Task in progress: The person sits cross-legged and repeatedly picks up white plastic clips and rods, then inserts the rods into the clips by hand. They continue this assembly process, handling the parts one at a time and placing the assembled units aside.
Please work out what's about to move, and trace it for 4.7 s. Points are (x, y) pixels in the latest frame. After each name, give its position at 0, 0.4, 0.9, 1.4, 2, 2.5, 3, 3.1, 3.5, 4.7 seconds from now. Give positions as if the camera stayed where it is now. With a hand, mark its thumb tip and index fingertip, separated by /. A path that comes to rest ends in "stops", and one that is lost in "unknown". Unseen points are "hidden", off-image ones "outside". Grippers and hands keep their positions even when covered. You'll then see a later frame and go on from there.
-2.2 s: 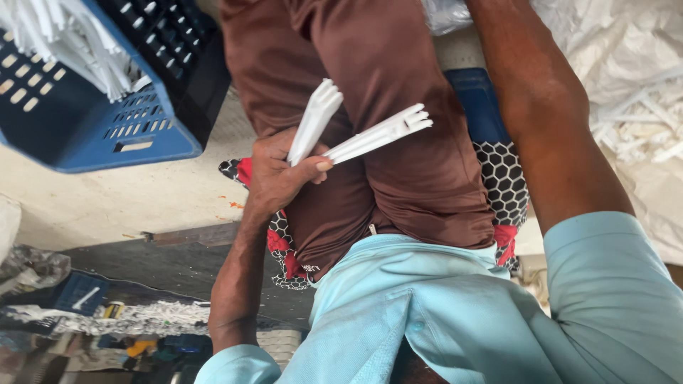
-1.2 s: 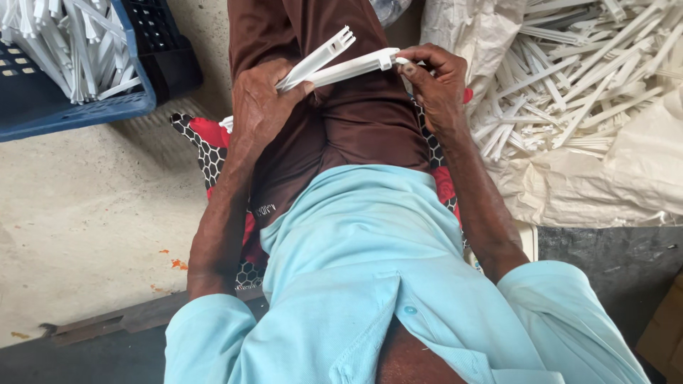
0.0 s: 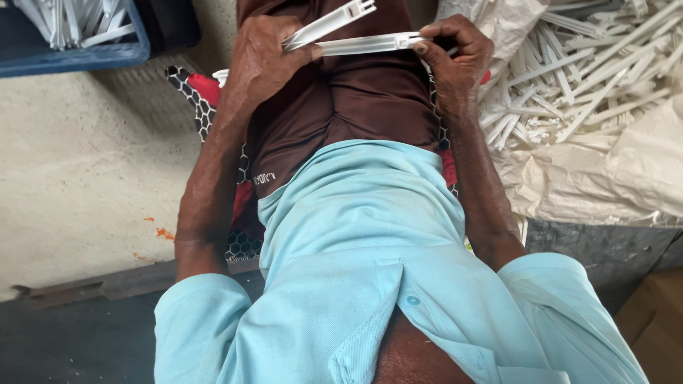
long white plastic clip: (352, 46) (355, 50) (358, 49) (358, 47) (356, 50) (367, 41) (380, 37) (370, 43) (356, 52) (357, 51)
long white plastic clip: (323, 26) (326, 31) (330, 30) (321, 34) (319, 36) (342, 21) (348, 19) (340, 26) (331, 33) (325, 37)
left hand: (318, 52)/(303, 49) (323, 55)/(307, 50) (326, 55)/(310, 49) (325, 57)/(317, 40) (327, 58)/(318, 38) (333, 48)/(317, 43) (338, 48)/(321, 40) (335, 54)/(324, 48) (327, 61)/(310, 50) (328, 60)/(317, 37)
right hand: (413, 43)/(425, 34) (419, 45)/(430, 43) (439, 37)/(436, 45) (437, 38)/(436, 54) (436, 33)/(436, 54) (443, 17)/(450, 40) (451, 14)/(450, 29) (457, 22)/(453, 31) (429, 38)/(433, 55) (436, 38)/(436, 50)

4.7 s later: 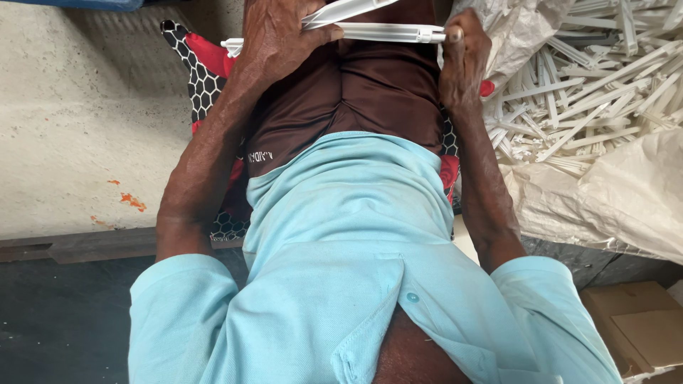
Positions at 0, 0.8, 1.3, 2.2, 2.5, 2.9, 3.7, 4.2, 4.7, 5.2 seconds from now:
long white plastic clip: (339, 10) (336, 14) (335, 14) (335, 13) (334, 15) (336, 15) (358, 15) (374, 15) (367, 18) (373, 23)
small white plastic rod: hidden hidden hidden hidden hidden hidden (475, 43) (481, 38) (460, 27) (459, 27)
right hand: (455, 32)/(450, 45) (444, 32)/(446, 52) (442, 35)/(449, 53) (453, 23)/(453, 49) (440, 30)/(450, 46) (445, 17)/(453, 53) (485, 31)/(491, 30) (490, 33)/(493, 21) (481, 28)/(476, 24) (458, 32)/(461, 22)

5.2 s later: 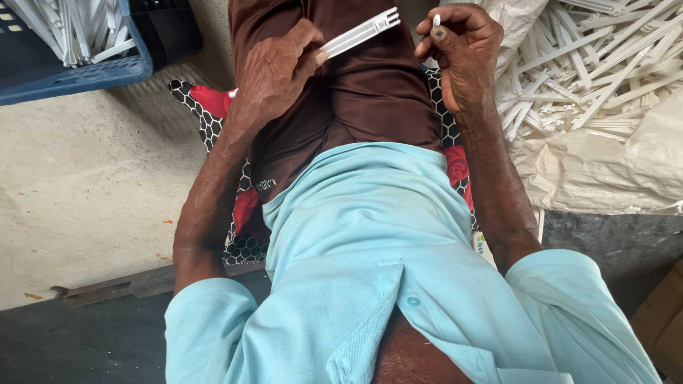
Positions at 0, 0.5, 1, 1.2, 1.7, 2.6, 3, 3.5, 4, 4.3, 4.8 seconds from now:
small white plastic rod: (437, 20) (407, 24) (396, 30) (398, 29) (398, 32) hidden hidden hidden hidden hidden hidden
right hand: (436, 26)/(437, 15) (416, 27)/(421, 17) (403, 28)/(408, 24) (404, 27)/(410, 25) (411, 23)/(412, 37) (395, 29)/(407, 45) (405, 36)/(408, 51) (401, 36)/(411, 51) (400, 30)/(414, 49) (417, 45)/(415, 47) (409, 39)/(412, 45)

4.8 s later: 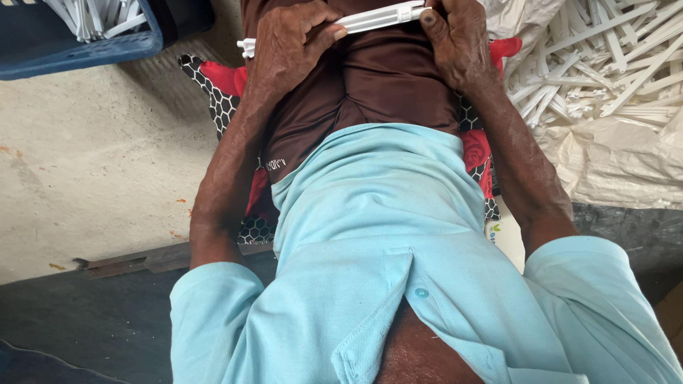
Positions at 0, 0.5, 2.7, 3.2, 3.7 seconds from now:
long white plastic clip: (363, 20) (365, 20) (378, 18) (377, 25) (378, 24)
left hand: (345, 32)/(336, 24) (348, 32)/(340, 19) (359, 33)/(338, 30) unknown
right hand: (432, 14)/(435, 21) (430, 13)/(435, 22) outside/(462, 16) (439, 15)/(454, 19) outside/(465, 23)

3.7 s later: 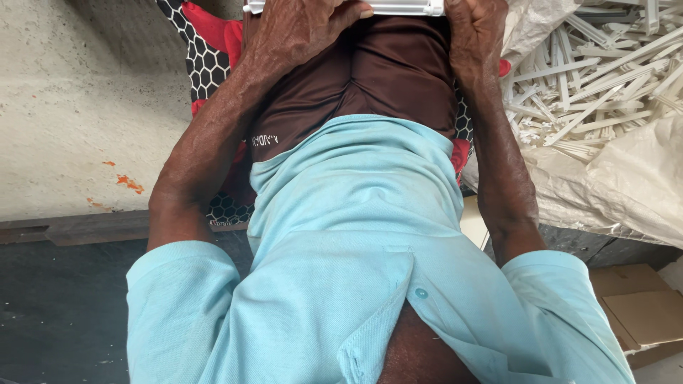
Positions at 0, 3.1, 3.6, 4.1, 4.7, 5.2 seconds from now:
bunch of long white plastic clips: hidden hidden hidden hidden (596, 95) outside
left hand: (360, 17)/(342, 8) outside outside outside outside outside

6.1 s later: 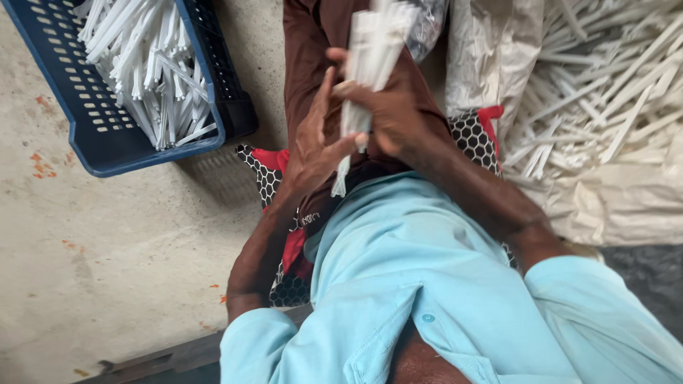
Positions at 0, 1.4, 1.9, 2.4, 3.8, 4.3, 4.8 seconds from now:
bunch of long white plastic clips: (365, 80) outside (250, 22) (258, 62) (329, 135) (334, 129) (332, 129)
handful of small white rods: hidden hidden hidden (399, 13) (438, 78) (436, 86) (433, 92)
left hand: (355, 136)/(335, 91) outside (266, 27)/(251, 13) (275, 78)/(270, 73) (330, 130)/(329, 121) (336, 126)/(332, 115) (340, 128)/(333, 120)

